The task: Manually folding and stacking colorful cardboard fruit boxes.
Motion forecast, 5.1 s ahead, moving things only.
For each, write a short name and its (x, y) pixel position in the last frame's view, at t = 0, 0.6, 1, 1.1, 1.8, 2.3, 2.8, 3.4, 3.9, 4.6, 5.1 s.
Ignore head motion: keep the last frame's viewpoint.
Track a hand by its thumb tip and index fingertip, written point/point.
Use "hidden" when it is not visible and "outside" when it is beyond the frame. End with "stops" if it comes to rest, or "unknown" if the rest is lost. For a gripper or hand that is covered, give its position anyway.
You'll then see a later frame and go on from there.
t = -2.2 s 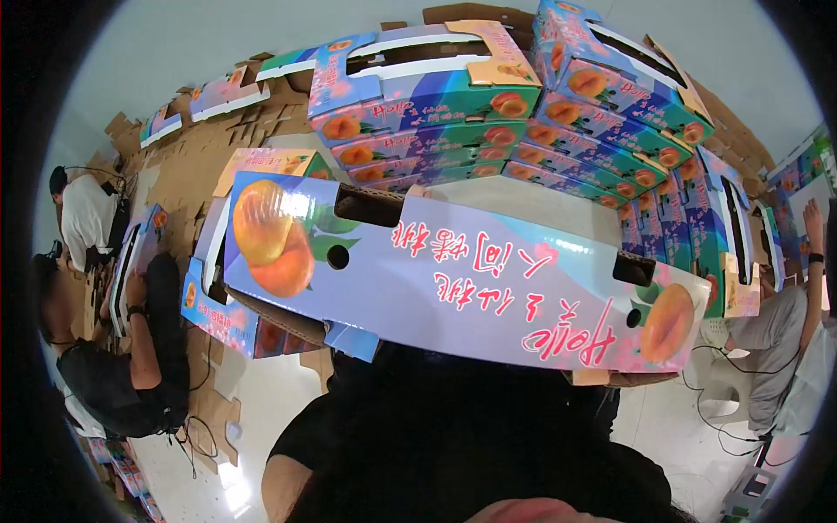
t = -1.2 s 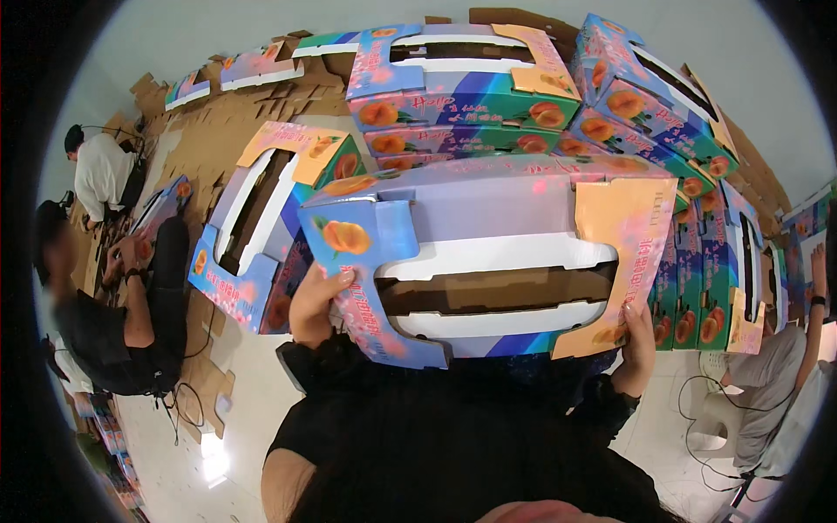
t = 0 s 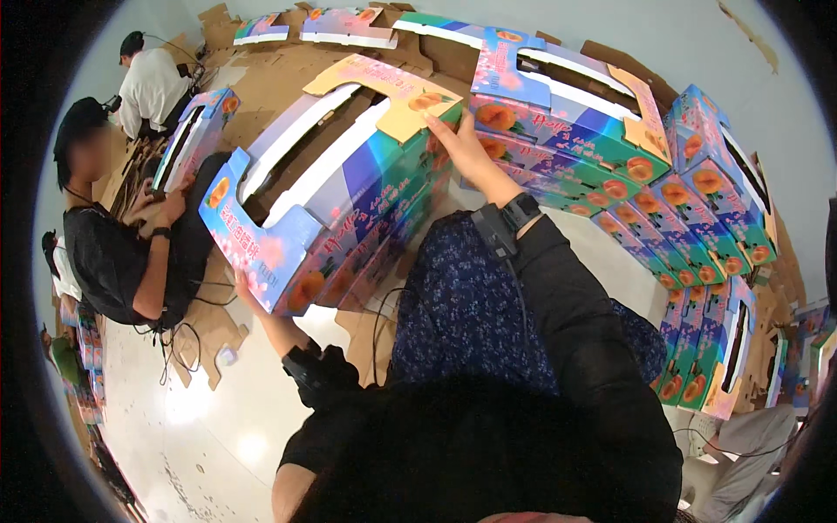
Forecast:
colorful peach-print cardboard box: (327, 177) (337, 166) (327, 175) (327, 181) (641, 334) (731, 360) (751, 374) (748, 354) stops
left hand: (234, 263)/(246, 240) (239, 252)/(250, 231) (256, 272)/(227, 257) (254, 276)/(220, 264) (557, 286)/(568, 237) (656, 316)/(674, 284) (595, 264)/(606, 260) (571, 268)/(581, 266) (540, 258)/(550, 254) (519, 304)/(535, 295) (282, 259)/(241, 252)
right hand: (430, 113)/(444, 106) (428, 110)/(445, 108) (427, 114)/(437, 113) (428, 124)/(442, 119) (691, 416)/(683, 396) (718, 465)/(718, 449) (737, 445)/(738, 423) (739, 425)/(736, 407) (743, 391)/(747, 391) (623, 276)/(625, 268) (494, 230)/(496, 198)

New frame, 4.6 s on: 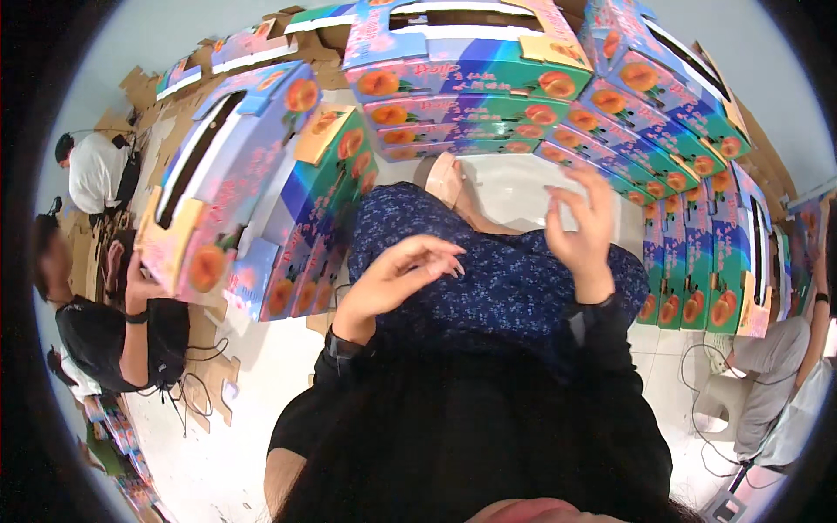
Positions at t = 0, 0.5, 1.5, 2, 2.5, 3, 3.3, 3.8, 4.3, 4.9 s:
colorful peach-print cardboard box: (229, 177) (229, 177) (221, 186) (430, 180) (480, 210) (461, 198) (387, 138) (471, 3) (480, 11) (496, 16)
left hand: (439, 266)/(456, 251) (206, 292)/(176, 298) (196, 344)/(199, 315) (201, 270)/(278, 201) (371, 322)/(338, 203) (340, 271)/(349, 215) (296, 230)/(321, 223) (433, 36)/(466, 26) (526, 7)/(508, 26) (401, 30)/(400, 31)
right hand: (558, 204)/(556, 194) (404, 196)/(397, 165) (298, 126)/(338, 54) (580, 170)/(579, 151) (590, 193)/(595, 164) (609, 194)/(599, 151) (603, 191)/(585, 167) (536, 213)/(524, 216) (531, 218)/(524, 233) (518, 214)/(514, 230)

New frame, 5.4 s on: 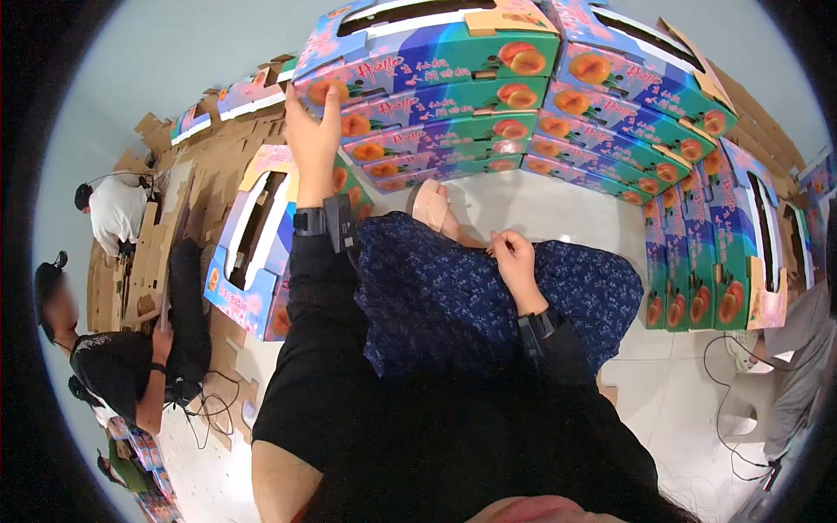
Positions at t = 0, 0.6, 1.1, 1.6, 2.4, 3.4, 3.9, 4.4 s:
left hand: (339, 93)/(294, 87) (356, 112)/(297, 85) (356, 133)/(303, 93) (407, 244)/(402, 206) (345, 221)/(308, 192) (320, 208)/(308, 193) (300, 163)/(279, 156) (303, 171)/(288, 161)
right hand: (495, 234)/(495, 247) (483, 237)/(487, 242) (483, 243)/(486, 244) (523, 231)/(518, 235) (553, 229)/(551, 236) (551, 231)/(548, 238) (547, 231)/(544, 239) (537, 230)/(534, 238)

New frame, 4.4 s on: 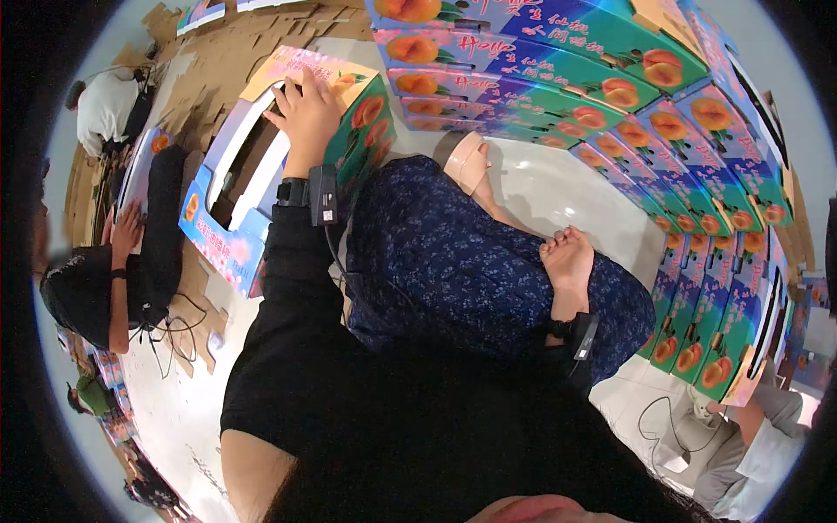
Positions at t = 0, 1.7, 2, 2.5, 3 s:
colorful peach-print cardboard box: (536, 20) (536, 20) (536, 20) outside outside
left hand: (324, 86)/(307, 70) (409, 158)/(397, 122) (370, 21)/(315, 8) outside (362, 4)/outside
right hand: (574, 227)/(569, 234) (588, 216)/(577, 213) (647, 130)/(667, 105) (627, 124)/(662, 106) (670, 96)/(703, 88)

